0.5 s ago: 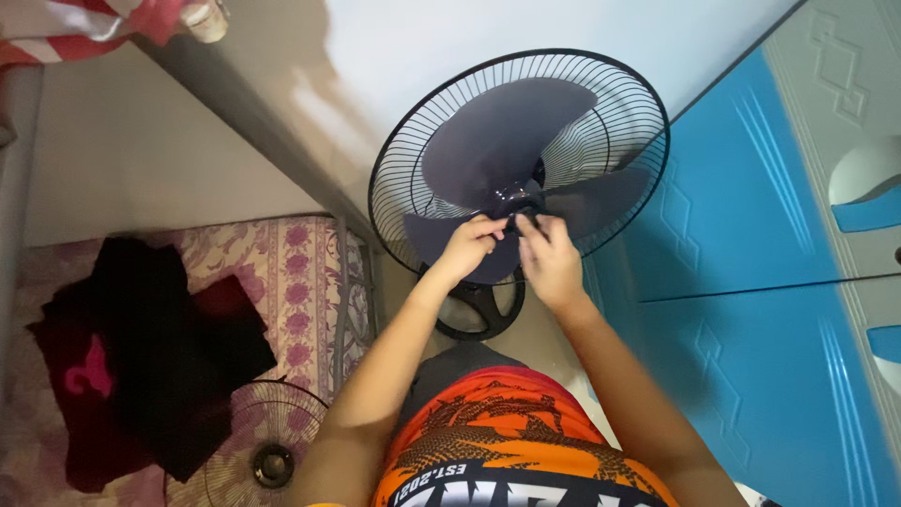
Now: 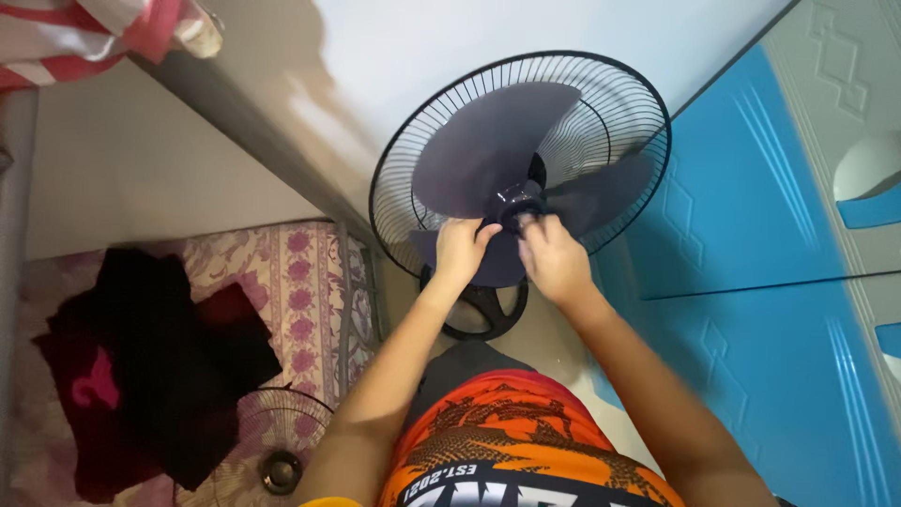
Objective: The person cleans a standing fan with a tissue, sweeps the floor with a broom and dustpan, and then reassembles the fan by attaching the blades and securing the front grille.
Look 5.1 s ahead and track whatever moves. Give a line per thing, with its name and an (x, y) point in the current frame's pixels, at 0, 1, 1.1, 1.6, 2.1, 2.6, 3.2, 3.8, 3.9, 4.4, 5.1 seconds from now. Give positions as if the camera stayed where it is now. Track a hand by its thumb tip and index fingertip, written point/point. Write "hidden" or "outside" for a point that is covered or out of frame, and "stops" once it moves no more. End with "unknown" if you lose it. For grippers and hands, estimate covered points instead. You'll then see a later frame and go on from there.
left hand: (501, 228)/(488, 215) (502, 224)/(491, 213) (502, 223)/(492, 210) (499, 223)/(489, 216) (502, 224)/(489, 218) (502, 224)/(491, 214) (503, 224)/(491, 214) (521, 236)/(495, 211) (520, 233)/(494, 212) (523, 236)/(496, 196) (506, 233)/(498, 219)
right hand: (525, 239)/(523, 216) (522, 216)/(539, 233) (537, 207)/(532, 245) (510, 235)/(533, 223) (538, 248)/(546, 226) (526, 243)/(541, 226) (520, 236)/(534, 220) (545, 214)/(521, 243) (546, 213)/(521, 243) (534, 222)/(534, 226) (532, 245)/(518, 224)

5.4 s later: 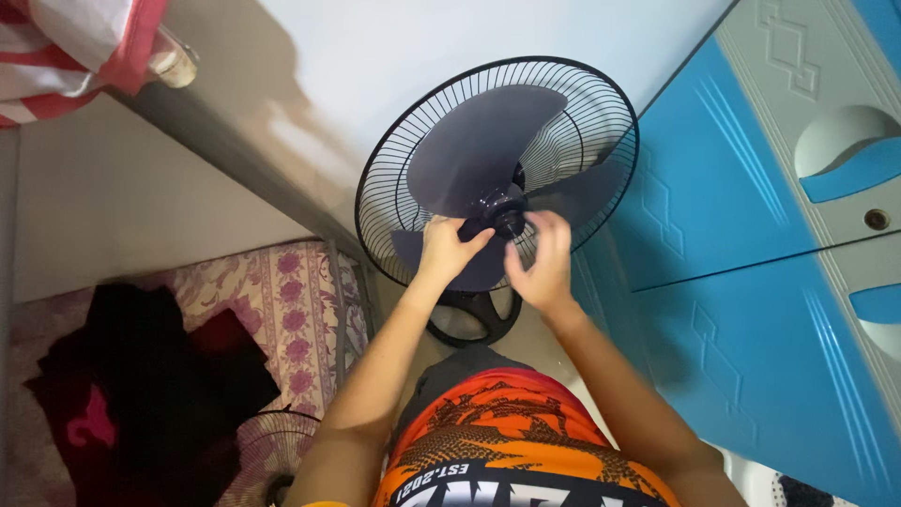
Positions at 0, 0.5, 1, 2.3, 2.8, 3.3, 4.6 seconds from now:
black fan blade cap nut: (510, 223) (508, 220) (509, 221) (500, 221) (495, 222) (495, 222) (488, 220)
left hand: (491, 233)/(479, 216) (482, 244)/(474, 218) (482, 244)/(472, 226) (478, 247)/(473, 226) (474, 246)/(464, 227) (459, 236)/(450, 222) (482, 216)/(499, 247)
right hand: (513, 246)/(528, 217) (495, 244)/(495, 226) (523, 243)/(532, 217) (493, 258)/(493, 225) (523, 265)/(533, 227) (555, 231)/(546, 185) (545, 203)/(529, 185)

